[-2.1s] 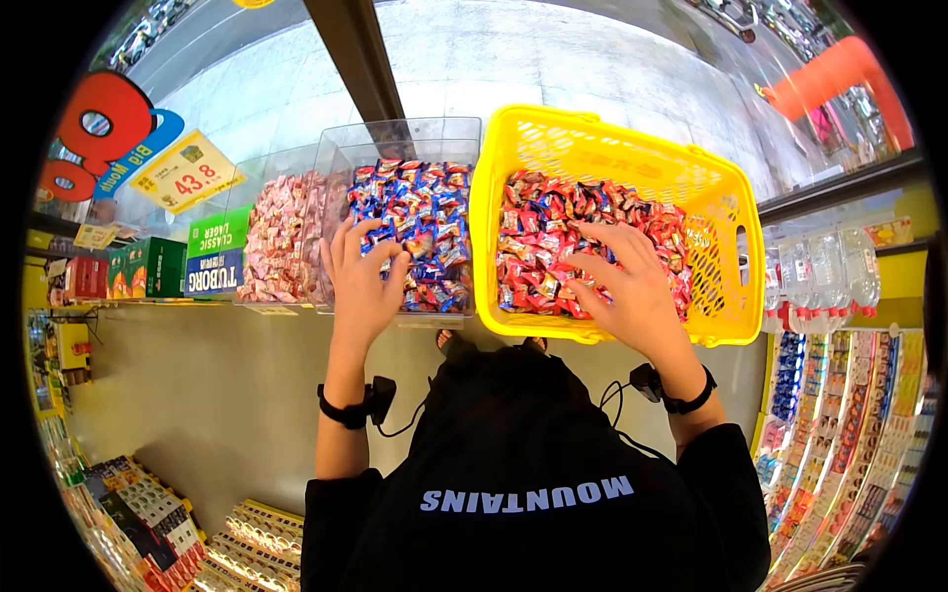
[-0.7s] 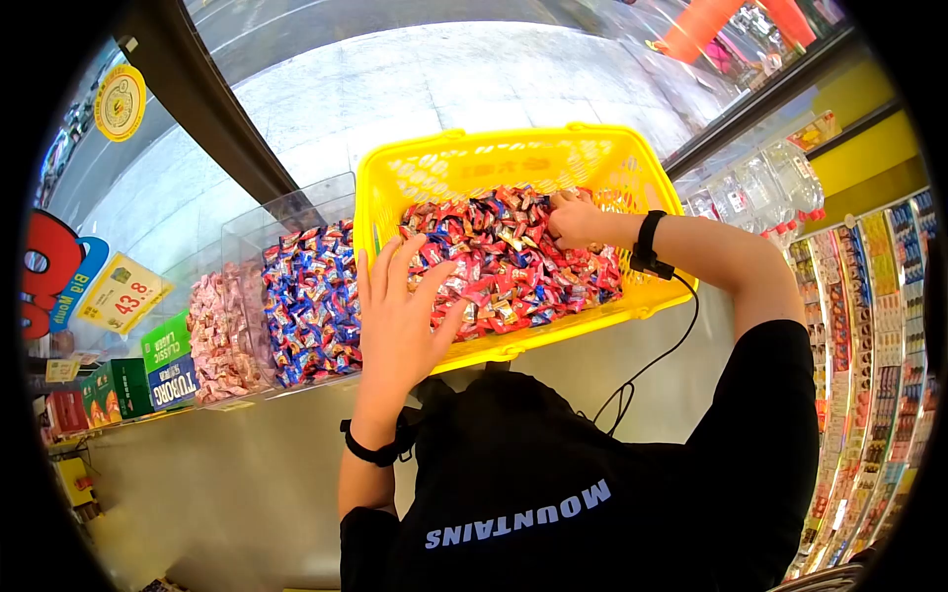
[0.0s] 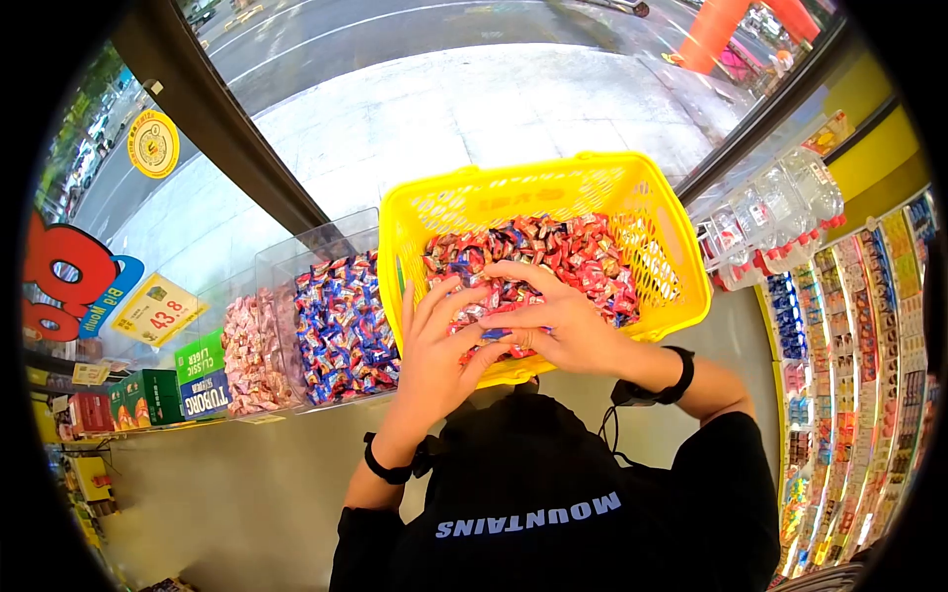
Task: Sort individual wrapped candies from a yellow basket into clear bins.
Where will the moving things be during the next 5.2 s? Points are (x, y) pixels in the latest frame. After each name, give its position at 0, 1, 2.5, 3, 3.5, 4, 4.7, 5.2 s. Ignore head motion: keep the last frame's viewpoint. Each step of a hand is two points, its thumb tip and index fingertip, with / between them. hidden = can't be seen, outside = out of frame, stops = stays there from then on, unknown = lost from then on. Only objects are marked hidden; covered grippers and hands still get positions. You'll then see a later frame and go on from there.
blue and red wrapped candy: (493, 334) (472, 343) hidden hidden hidden hidden hidden hidden
blue and red wrapped candy: hidden hidden hidden hidden (555, 339) (552, 334) (399, 305) hidden
left hand: (501, 351)/(487, 328) (457, 361)/(453, 341) (365, 349)/(353, 340) (431, 367)/(423, 337) (529, 349)/(531, 332) (541, 338)/(539, 326) (403, 320)/(388, 308) (360, 337)/(339, 311)
right hand: (505, 343)/(482, 323) (485, 358)/(476, 341) (509, 254)/(510, 245) (510, 338)/(502, 317) (564, 347)/(573, 334) (574, 334)/(578, 325) (577, 319)/(576, 299) (564, 314)/(561, 294)

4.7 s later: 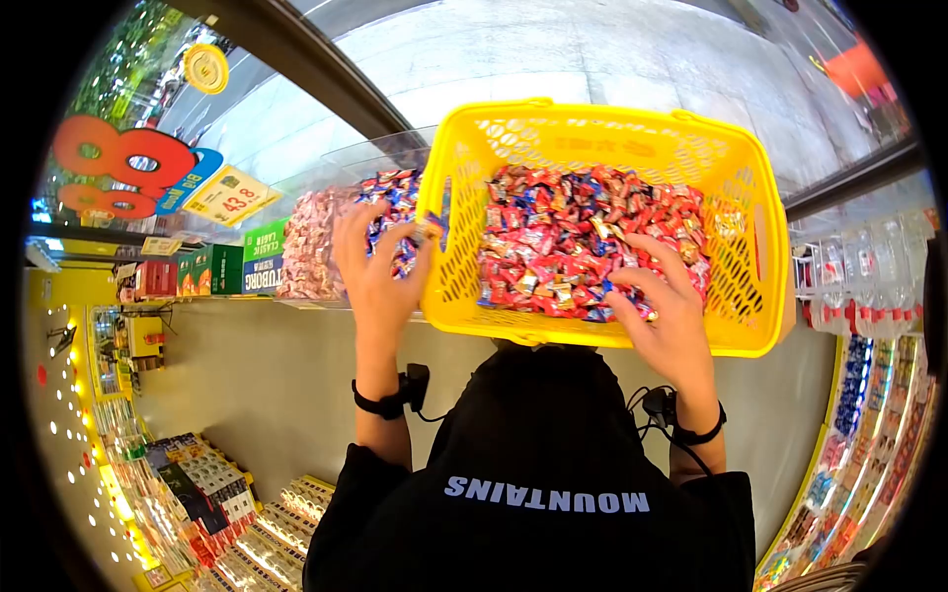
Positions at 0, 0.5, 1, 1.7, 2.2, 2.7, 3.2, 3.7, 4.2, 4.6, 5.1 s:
left hand: (428, 245)/(413, 230) (402, 250)/(387, 221) unknown
right hand: (611, 299)/(617, 276) (604, 288)/(607, 264) (542, 269)/(528, 235) (547, 227)/(534, 210) (470, 254)/(464, 221) (423, 351)/(399, 298) (518, 231)/(516, 207) (522, 234)/(513, 219) (517, 238)/(508, 214) (521, 230)/(502, 203) (473, 248)/(450, 211)

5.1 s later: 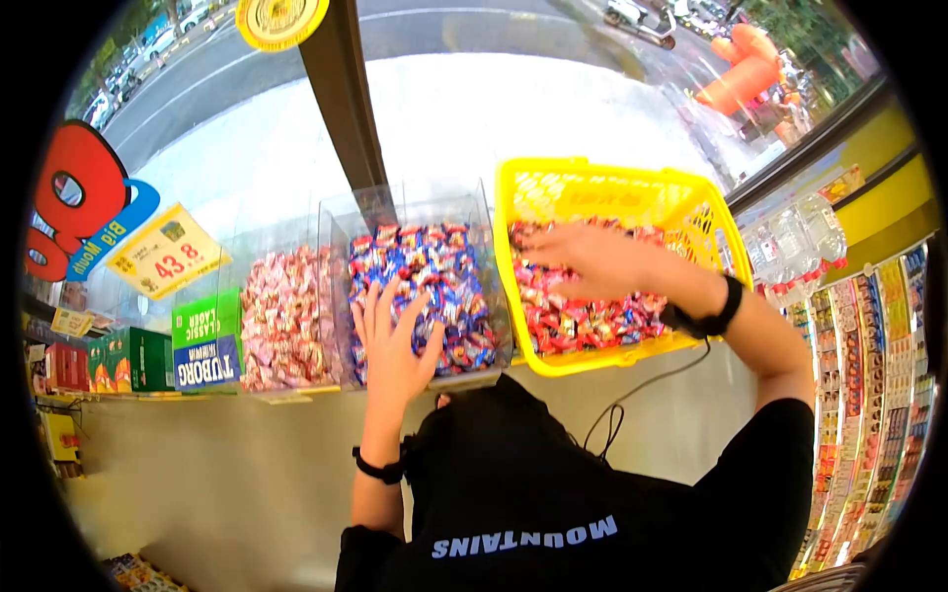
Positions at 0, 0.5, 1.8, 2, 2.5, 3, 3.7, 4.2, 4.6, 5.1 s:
blue and red wrapped candy: hidden (498, 344) (524, 355) (519, 351) hidden hidden hidden hidden hidden hidden
left hand: (437, 328)/(424, 298) (498, 355)/(494, 332) (525, 366)/(519, 341) (518, 361)/(513, 338) (442, 331)/(438, 310) (445, 333)/(439, 313) (444, 333)/(442, 316) (443, 333)/(443, 317) (445, 330)/(445, 311) (508, 351)/(497, 331)
right hand: (554, 292)/(522, 258) (539, 388)/(508, 355) (541, 358)/(535, 342) (539, 352)/(529, 337) (542, 336)/(534, 313) (576, 315)/(570, 288) (547, 270)/(514, 246) (538, 266)/(516, 238) (564, 289)/(527, 240) (557, 383)/(505, 342)

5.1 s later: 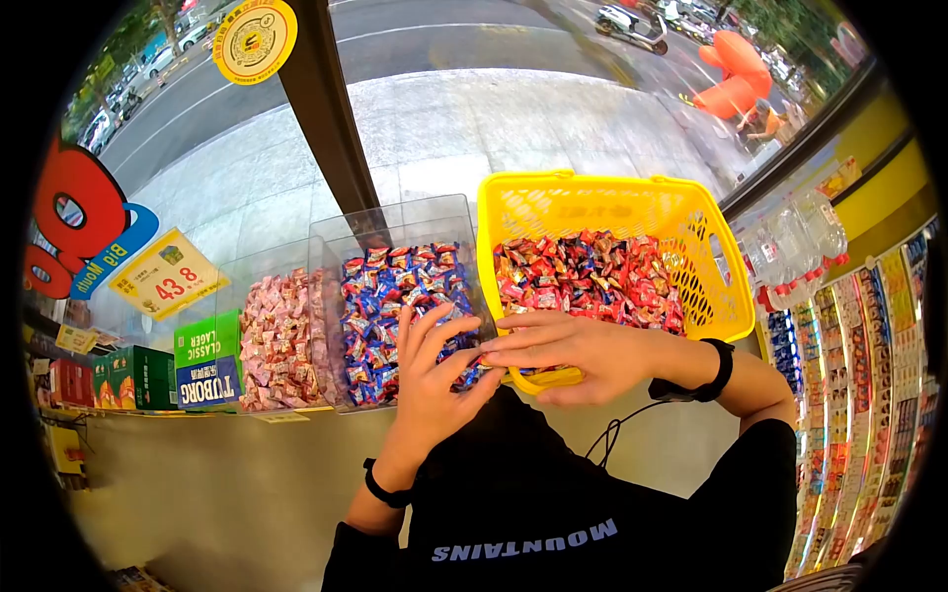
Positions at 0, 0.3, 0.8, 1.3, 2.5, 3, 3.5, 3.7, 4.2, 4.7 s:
blue and red wrapped candy: hidden hidden hidden hidden hidden (512, 353) (501, 375) hidden hidden hidden
left hand: (493, 371)/(480, 351) (476, 364)/(466, 348) (488, 377)/(480, 363) (431, 343)/(421, 341) (462, 350)/(449, 315) (503, 370)/(494, 351) (484, 383)/(478, 372) (416, 346)/(404, 342) (430, 362)/(419, 327) (470, 322)/(474, 283)
right hand: (542, 402)/(485, 363) (524, 394)/(475, 362) (510, 376)/(510, 356) (555, 295)/(539, 267) (577, 360)/(520, 328) (528, 359)/(526, 335) (517, 391)/(505, 364) (528, 372)/(512, 336) (647, 313)/(651, 293) (655, 319)/(659, 299)

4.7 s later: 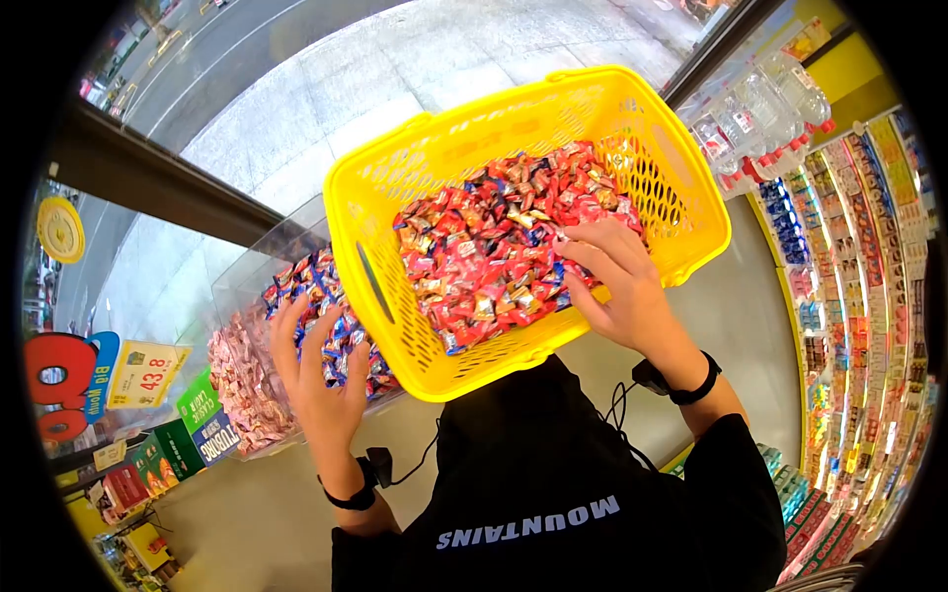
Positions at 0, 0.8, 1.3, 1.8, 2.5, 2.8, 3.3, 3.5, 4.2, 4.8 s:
blue and red wrapped candy: hidden hidden hidden (554, 325) (336, 347) hidden hidden hidden hidden hidden
left hand: (351, 346)/(330, 313) (529, 241)/(520, 219) (561, 240)/(553, 214) (549, 337)/(546, 307) (340, 357)/(327, 352) (355, 349)/(340, 349) (358, 348)/(330, 335) (356, 348)/(326, 335) (348, 353)/(320, 340) (353, 356)/(324, 340)
right hand: (575, 274)/(569, 250) (652, 216)/(655, 197) (648, 220)/(652, 200) (586, 323)/(573, 304) (517, 324)/(509, 310) (520, 321)/(514, 311) (514, 249)/(483, 228) (480, 231)/(460, 223) (484, 227)/(461, 223) (472, 288)/(412, 286)

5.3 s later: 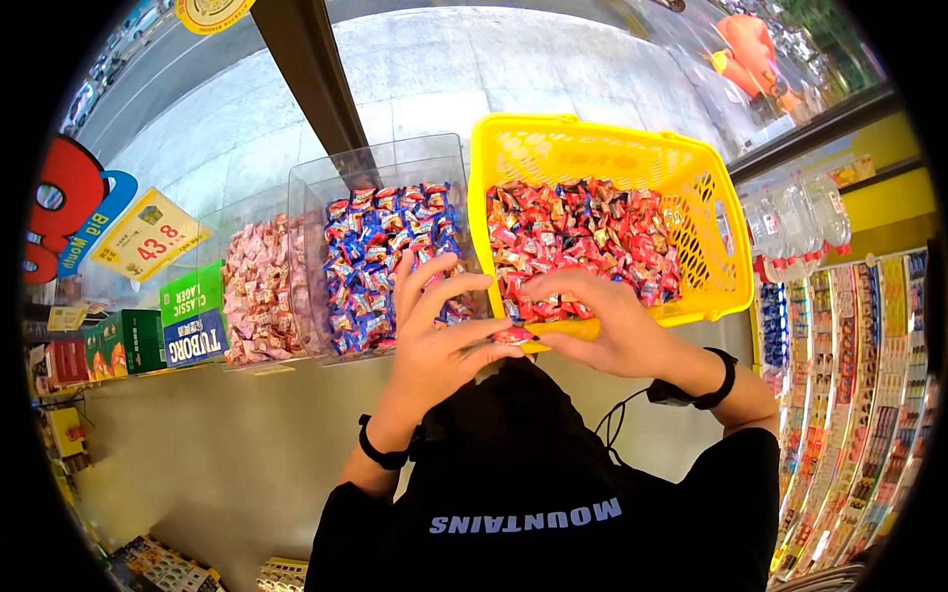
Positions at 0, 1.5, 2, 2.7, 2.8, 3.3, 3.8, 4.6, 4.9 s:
blue and red wrapped candy: hidden hidden hidden (480, 300) (464, 304) (453, 332) hidden hidden hidden
left hand: (513, 352)/(503, 320) (424, 274)/(413, 262) (418, 275)/(410, 262) (488, 354)/(460, 311) (483, 354)/(452, 326) (445, 342)/(449, 320) (451, 316)/(442, 301) (659, 185)/(662, 172) (594, 234)/(596, 220)
right hand: (549, 338)/(524, 307) (560, 231)/(530, 216) (557, 228)/(531, 214) (534, 342)/(476, 318) (519, 349)/(456, 325) (476, 343)/(474, 318) (561, 311)/(561, 285) (664, 268)/(672, 253) (661, 270)/(669, 258)

